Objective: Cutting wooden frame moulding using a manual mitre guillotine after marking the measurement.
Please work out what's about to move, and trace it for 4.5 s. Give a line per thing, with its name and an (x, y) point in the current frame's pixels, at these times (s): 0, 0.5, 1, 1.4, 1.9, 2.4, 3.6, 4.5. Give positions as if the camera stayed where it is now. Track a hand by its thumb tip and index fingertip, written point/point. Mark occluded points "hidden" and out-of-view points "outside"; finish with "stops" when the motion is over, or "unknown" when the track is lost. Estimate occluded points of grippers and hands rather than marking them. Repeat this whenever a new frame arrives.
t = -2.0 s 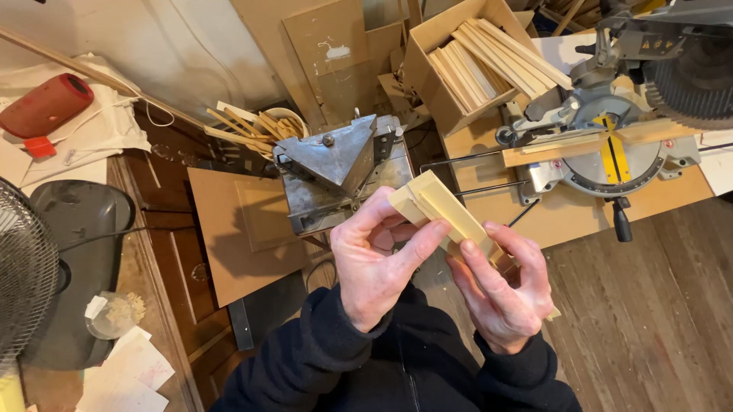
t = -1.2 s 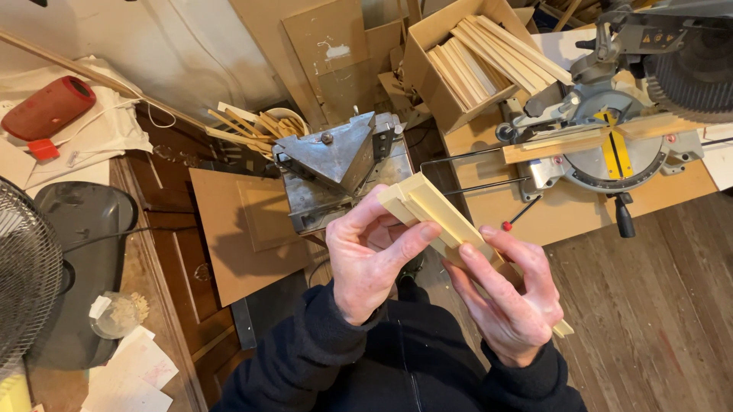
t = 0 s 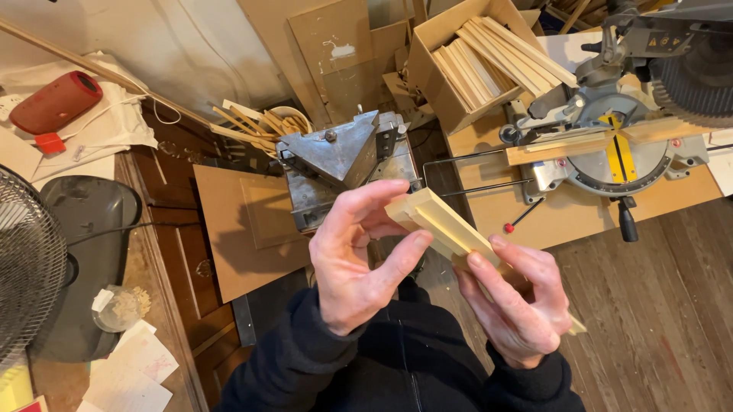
long pale wooden moulding strip: (493, 255) (496, 256) (494, 253) (481, 254) (484, 258) (487, 267) (517, 283) (527, 277)
short pale wooden moulding strip: (460, 256) (471, 256) (469, 255) (458, 266) (453, 270) (453, 280) (472, 287) (493, 289)
left hand: (425, 238)/(399, 184) (428, 232)/(432, 200) (415, 225)/(425, 188) (407, 255)/(412, 171) (365, 260)/(373, 224) (360, 258)/(360, 220) (347, 245)/(355, 221) (376, 273)/(372, 223)
right hand: (461, 265)/(476, 257) (473, 261)/(482, 260) (465, 258)/(473, 253) (453, 278)/(467, 246) (438, 277)/(443, 249) (441, 290)/(440, 258) (442, 288)/(437, 259) (460, 297)/(456, 269)

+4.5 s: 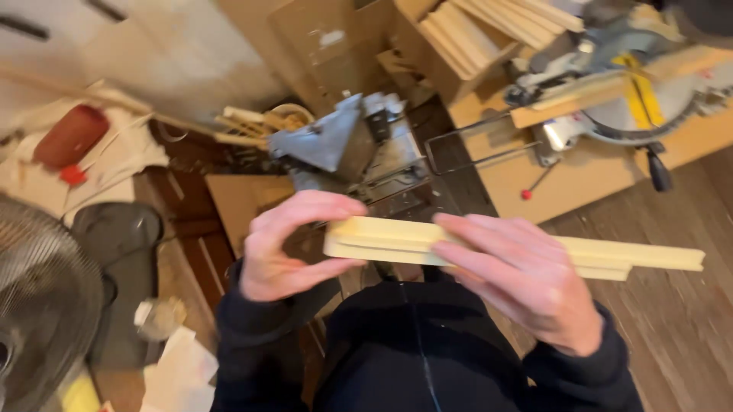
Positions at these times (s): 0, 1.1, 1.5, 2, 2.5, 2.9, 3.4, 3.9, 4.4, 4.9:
long pale wooden moulding strip: (515, 244) (506, 250) (500, 250) (500, 256) (462, 254) (447, 265) (447, 267) (447, 268) (472, 250) (491, 245)
short pale wooden moulding strip: (481, 261) (478, 268) (475, 271) (482, 271) (438, 283) (429, 296) (429, 300) (429, 300) (448, 275) (460, 264)
left hand: (361, 259)/(346, 209) (366, 274)/(345, 244) (366, 280)/(345, 253) (369, 291)/(328, 271) (392, 321)/(370, 248) (333, 305)/(336, 286) (321, 323)/(324, 309) (316, 324)/(320, 309) (351, 297)/(328, 273) (425, 298)/(374, 226)
right hand: (451, 273)/(439, 245) (461, 275)/(453, 247) (463, 276)/(456, 250) (468, 271)/(470, 260) (455, 286)/(459, 253) (447, 296)/(444, 265) (450, 304)/(443, 276) (452, 307)/(442, 278) (448, 276)/(443, 255) (449, 264)/(445, 246)

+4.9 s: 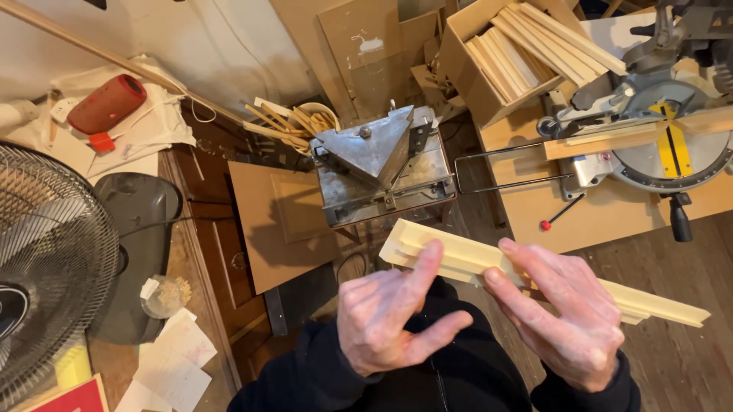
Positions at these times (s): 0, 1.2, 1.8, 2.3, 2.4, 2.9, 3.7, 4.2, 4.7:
long pale wooden moulding strip: (544, 272) (544, 260) (544, 256) (538, 254) (539, 253) (537, 250) (527, 253) (519, 253) (520, 250)
short pale wooden moulding strip: (510, 286) (510, 270) (511, 263) (501, 259) (502, 260) (507, 257) (509, 270) (503, 269) (503, 265)
left hand: (468, 315)/(433, 237) (429, 235)/(434, 210) (420, 226)/(425, 204) (403, 218)/(407, 197) (400, 216)/(402, 196) (413, 219)/(420, 198) (391, 236)/(395, 200) (407, 245)/(406, 215) (422, 232)/(413, 202)
right hand: (490, 284)/(494, 266) (486, 265)/(487, 251) (487, 268)/(483, 245) (493, 264)/(485, 237) (488, 259)/(490, 236) (489, 258)/(491, 236) (498, 275)/(503, 242) (493, 276)/(505, 241) (491, 271)/(496, 239)

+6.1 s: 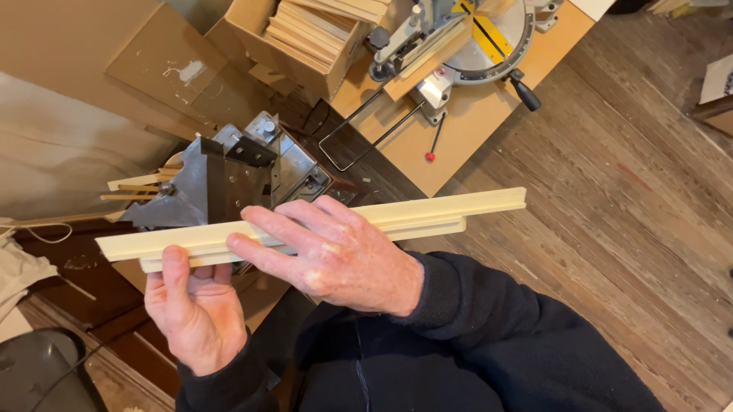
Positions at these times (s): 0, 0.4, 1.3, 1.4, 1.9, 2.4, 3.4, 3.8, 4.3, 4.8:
long pale wooden moulding strip: (321, 223) (332, 219) (333, 258) (330, 248) (337, 151) (319, 130) (342, 139) (344, 139) (332, 146) (331, 147)
short pale wooden moulding strip: (307, 245) (319, 241) (362, 235) (385, 223) (370, 132) (356, 117) (350, 120) (346, 125) (346, 132) (342, 133)
left hand: (170, 256)/(166, 239) (190, 253)/(186, 242) (230, 279)/(259, 258) (240, 274)/(267, 254) (290, 226)/(300, 217) (304, 191)/(291, 182) (338, 194)/(331, 190) (329, 191)/(320, 188) (313, 195)/(299, 188) (310, 194)/(292, 187)
right hand: (282, 261)/(231, 235) (297, 261)/(241, 236) (365, 250)/(333, 237) (374, 229)/(361, 216) (368, 145)/(340, 140) (340, 128)/(329, 123) (343, 139)/(331, 133) (344, 140)/(330, 137) (344, 147)/(341, 141) (340, 145)/(336, 141)

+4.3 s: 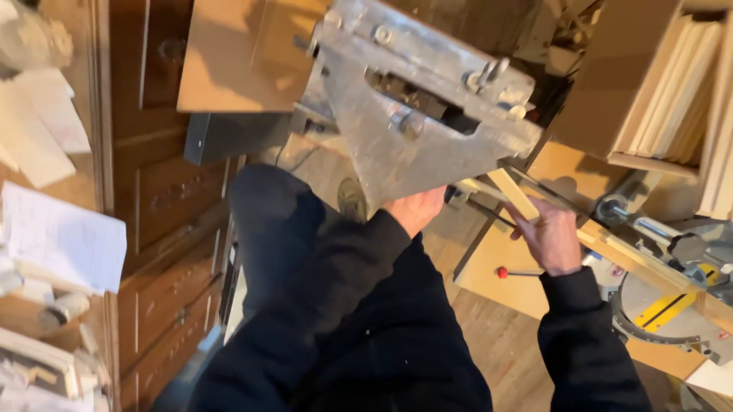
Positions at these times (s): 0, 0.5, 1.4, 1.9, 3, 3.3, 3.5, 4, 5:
long pale wooden moulding strip: (504, 197) (503, 197) (518, 205) (557, 220) (598, 303) (599, 323) (608, 381) outside outside
short pale wooden moulding strip: (527, 209) (524, 204) (526, 200) (564, 226) (658, 379) outside outside outside outside
left hand: (431, 185)/(435, 165) (432, 183)/(434, 157) (431, 190)/(437, 163) (454, 204)/(468, 178) (444, 291)/(483, 269) (386, 279)/(382, 275) (457, 383)/(461, 305) outside outside
right hand: (506, 211)/(511, 200) (508, 206)/(511, 194) (504, 213)/(505, 209) (530, 222)/(533, 210) (623, 320)/(635, 316) (638, 355)/(649, 345) (636, 381)/(650, 374) outside outside

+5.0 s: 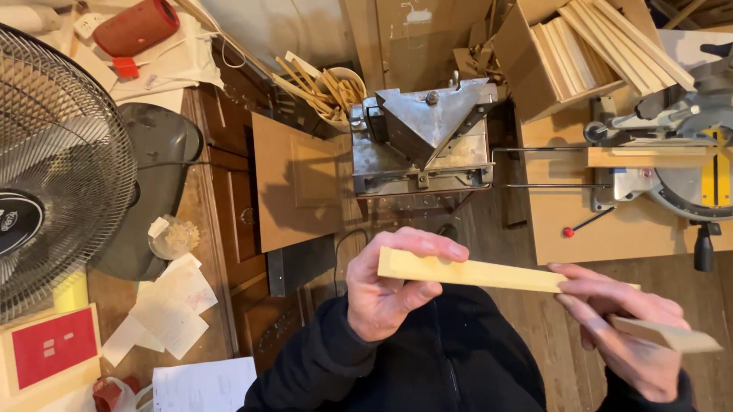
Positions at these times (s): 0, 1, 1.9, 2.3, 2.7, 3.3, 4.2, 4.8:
long pale wooden moulding strip: (515, 278) (482, 272) (477, 257) (487, 279) (479, 260) (473, 255) (466, 236) (482, 234)
short pale wooden moulding strip: (647, 332) (577, 290) (567, 245) (595, 243) (694, 239) (644, 142) (662, 197) (547, 227)
left hand: (437, 288)/(431, 249) (425, 259)/(458, 217) (430, 222)/(436, 202) (415, 221)/(434, 223) (419, 203)/(438, 194) (404, 193)/(424, 195) (412, 189)/(436, 181) (441, 193)/(459, 180)
right hand: (570, 296)/(571, 282) (516, 300)/(521, 289) (575, 273)/(540, 246) (585, 275)/(590, 245) (647, 247)/(662, 232) (620, 269)/(644, 275) (607, 255)/(606, 239) (568, 246)/(597, 218)

